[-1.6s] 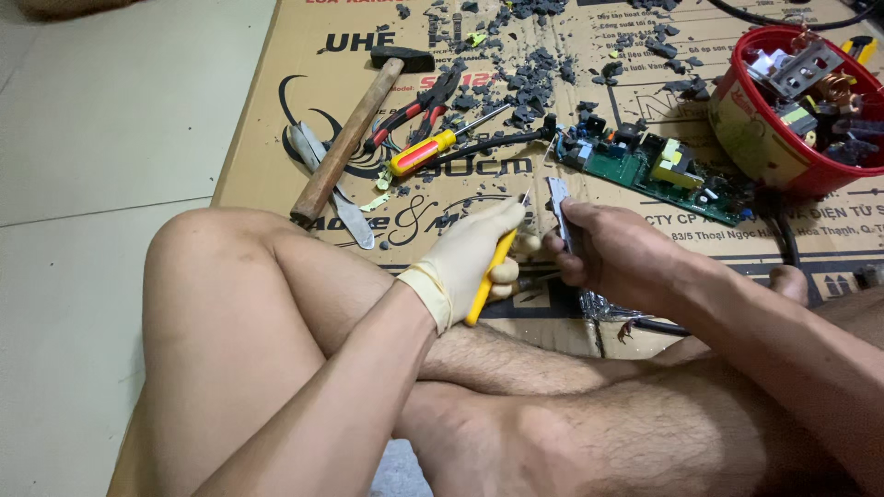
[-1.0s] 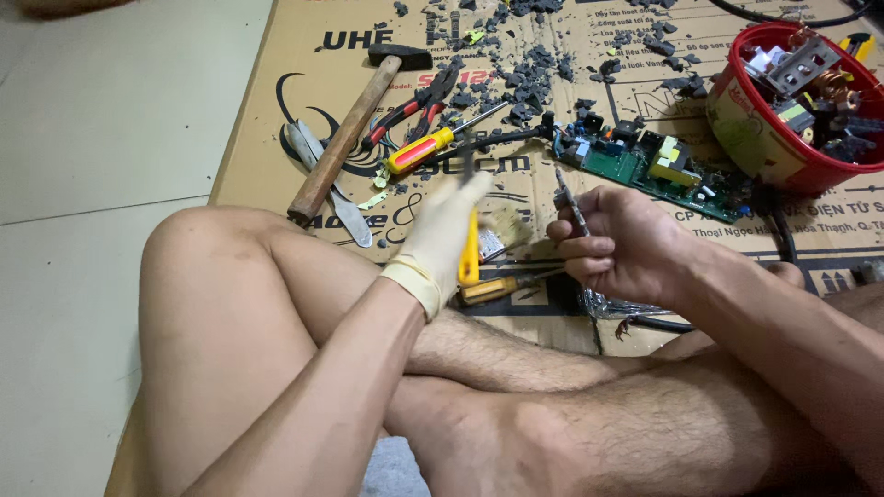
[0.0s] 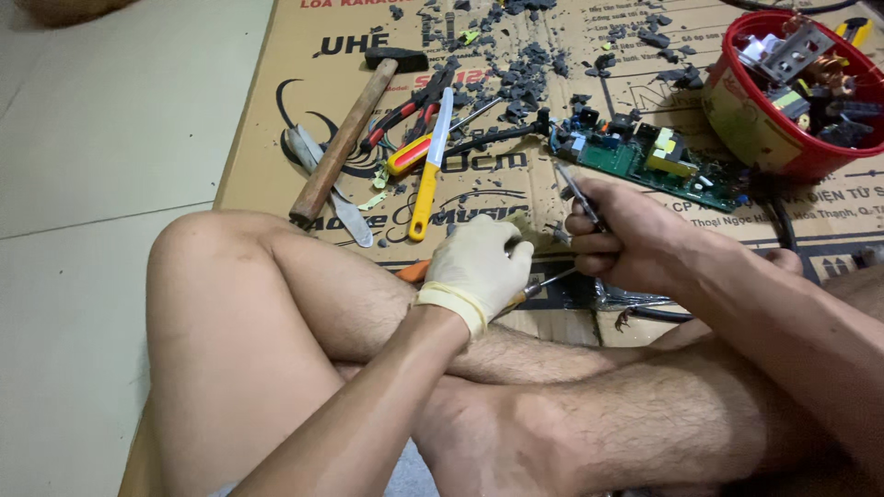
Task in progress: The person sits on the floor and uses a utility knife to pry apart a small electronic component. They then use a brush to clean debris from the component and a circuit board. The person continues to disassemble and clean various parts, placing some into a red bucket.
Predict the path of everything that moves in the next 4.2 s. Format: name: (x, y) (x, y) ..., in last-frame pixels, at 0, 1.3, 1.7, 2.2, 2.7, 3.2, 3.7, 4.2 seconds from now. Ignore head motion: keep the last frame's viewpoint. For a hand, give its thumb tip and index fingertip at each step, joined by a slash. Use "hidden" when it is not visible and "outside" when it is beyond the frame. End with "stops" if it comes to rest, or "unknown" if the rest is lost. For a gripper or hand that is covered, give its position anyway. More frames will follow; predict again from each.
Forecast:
silver metal heatsink strip: (583, 202) (568, 227) (574, 195) (564, 196) (570, 194) (575, 208) (571, 194) (577, 217)
orange-handled paintbrush: (428, 268) (428, 268) (484, 252) (493, 262) (478, 240) (513, 213) (513, 196) (515, 210)
left hand: (527, 245)/(520, 248) (451, 182)/(459, 181) (471, 250)/(460, 245) (472, 273)/(468, 245) (447, 237)/(444, 231) (488, 222)/(498, 210) (484, 210)/(500, 212) (495, 222)/(506, 211)
right hand: (571, 184)/(578, 203) (551, 226)/(549, 231) (577, 193)/(575, 196) (572, 203)/(567, 206) (581, 202)/(572, 202) (581, 205)/(579, 206) (578, 189)/(567, 191) (591, 218)/(591, 213)

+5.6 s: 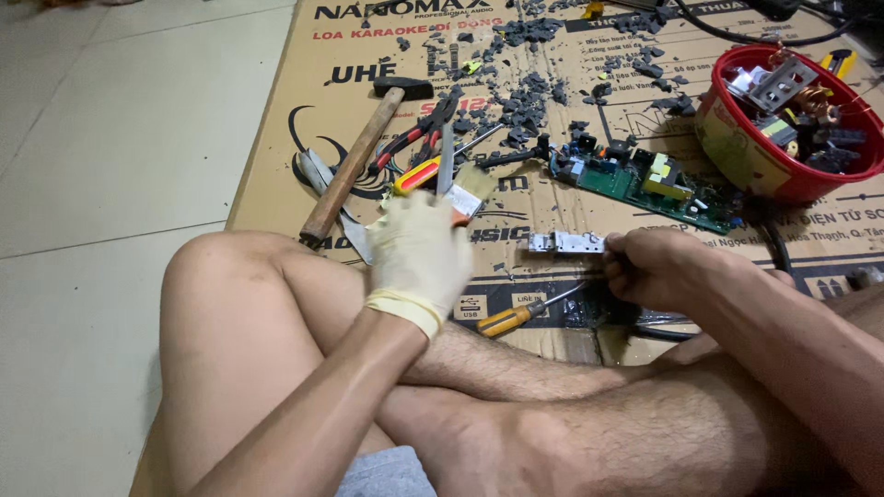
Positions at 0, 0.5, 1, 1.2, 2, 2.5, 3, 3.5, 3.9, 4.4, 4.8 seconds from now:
silver metal heatsink strip: (568, 243) (584, 248) (573, 247) (560, 250) (574, 275) (570, 273) (561, 272) (543, 255) stops
orange-handled paintbrush: (460, 206) (470, 235) stops
small amber-handled screwdriver: (529, 311) (553, 299) (521, 274) (522, 257) (530, 263) (535, 267) (528, 263) hidden hidden hidden hidden
left hand: (457, 233)/(450, 209) (543, 313)/(541, 302) (510, 278)/(510, 292) (518, 267)/(525, 278) (523, 269)/(523, 272) (521, 277)/(522, 278) (521, 277)/(535, 278) stops
right hand: (613, 241)/(605, 252) (613, 236)/(626, 229) (574, 260)/(576, 235) (569, 267)/(579, 250) (557, 268)/(557, 256) (559, 265)/(560, 253) (558, 253)/(559, 247) (555, 267)/(564, 253) stops

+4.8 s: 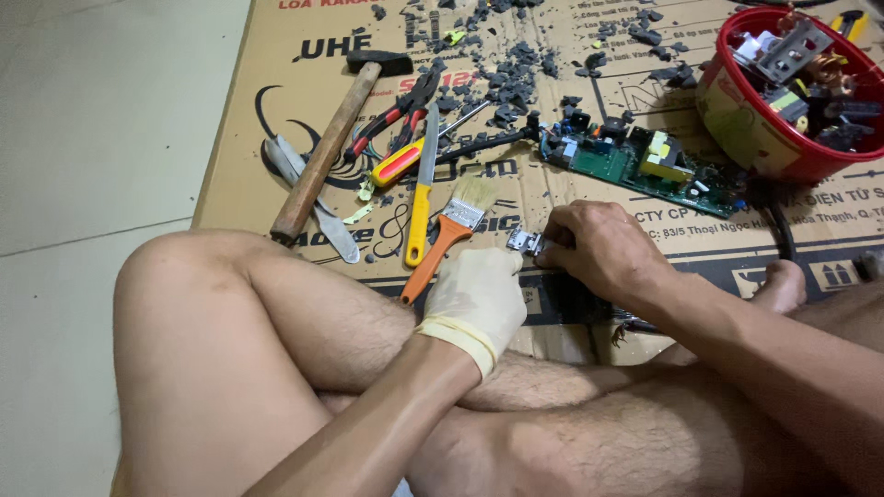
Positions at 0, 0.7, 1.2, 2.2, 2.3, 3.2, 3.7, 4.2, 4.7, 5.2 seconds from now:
left hand: (511, 273)/(523, 266) (504, 287)/(523, 281) (502, 288)/(518, 280) (507, 281)/(519, 280) (506, 280)/(522, 277) (496, 268)/(508, 277) (501, 277)/(516, 273) (500, 274)/(512, 268) (503, 274)/(509, 274) (497, 276)/(504, 273)

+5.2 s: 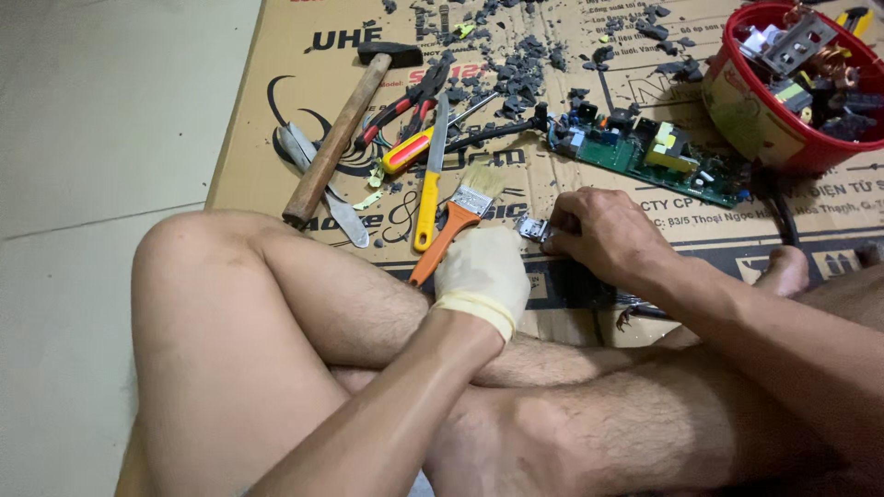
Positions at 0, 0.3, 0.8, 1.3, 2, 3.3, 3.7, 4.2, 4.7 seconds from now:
left hand: (505, 259)/(511, 258) (505, 258)/(512, 260) (497, 248)/(512, 249) (500, 258)/(505, 254) (506, 242)/(508, 253) (526, 269)/(534, 266) (529, 267)/(536, 267) (532, 250)/(531, 250) (529, 266)/(532, 267)

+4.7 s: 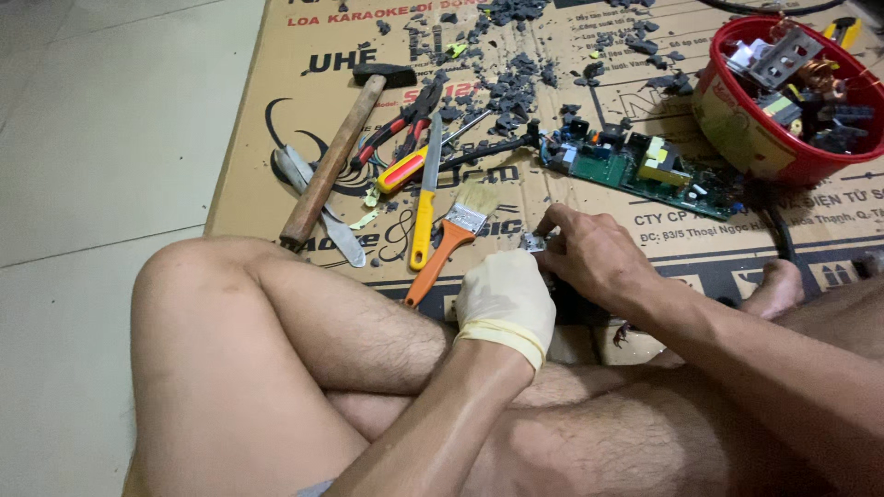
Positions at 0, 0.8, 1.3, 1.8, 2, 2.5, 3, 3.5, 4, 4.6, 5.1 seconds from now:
silver metal heatsink strip: (536, 248) (536, 245) (539, 276) (540, 276) (542, 277) (535, 254) (561, 252) (552, 254) stops
small amber-handled screwdriver: hidden hidden (514, 261) (514, 264) (511, 264) (503, 270) (511, 279) (511, 280) hidden hidden hidden
left hand: (523, 285)/(526, 284) (520, 281)/(525, 283) (498, 271)/(516, 271) (501, 277)/(515, 272) (495, 274)/(508, 273) (498, 272)/(511, 266) (499, 282)/(511, 275) (497, 280)/(513, 284) (510, 288)/(517, 286) (512, 292)/(517, 292) (505, 292)/(505, 290)
right hand: (544, 254)/(542, 232) (545, 254)/(541, 233) (538, 264)/(536, 236) (534, 267)/(538, 236) (534, 267)/(538, 235) (546, 282)/(551, 249) (583, 254)/(565, 240) (561, 262)/(553, 247) stops

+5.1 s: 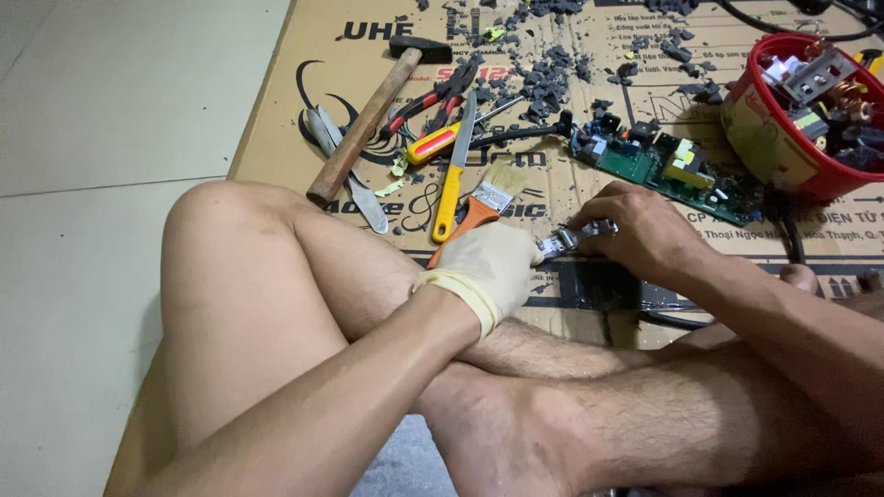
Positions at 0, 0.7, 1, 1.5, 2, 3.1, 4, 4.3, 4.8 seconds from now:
left hand: (530, 267)/(528, 268) (549, 270)/(552, 272) (543, 251)/(545, 262) (528, 271)/(533, 276) (523, 271)/(525, 271) (509, 264)/(516, 271) (532, 250)/(538, 260) (521, 260)/(525, 267) (545, 266)/(544, 268)

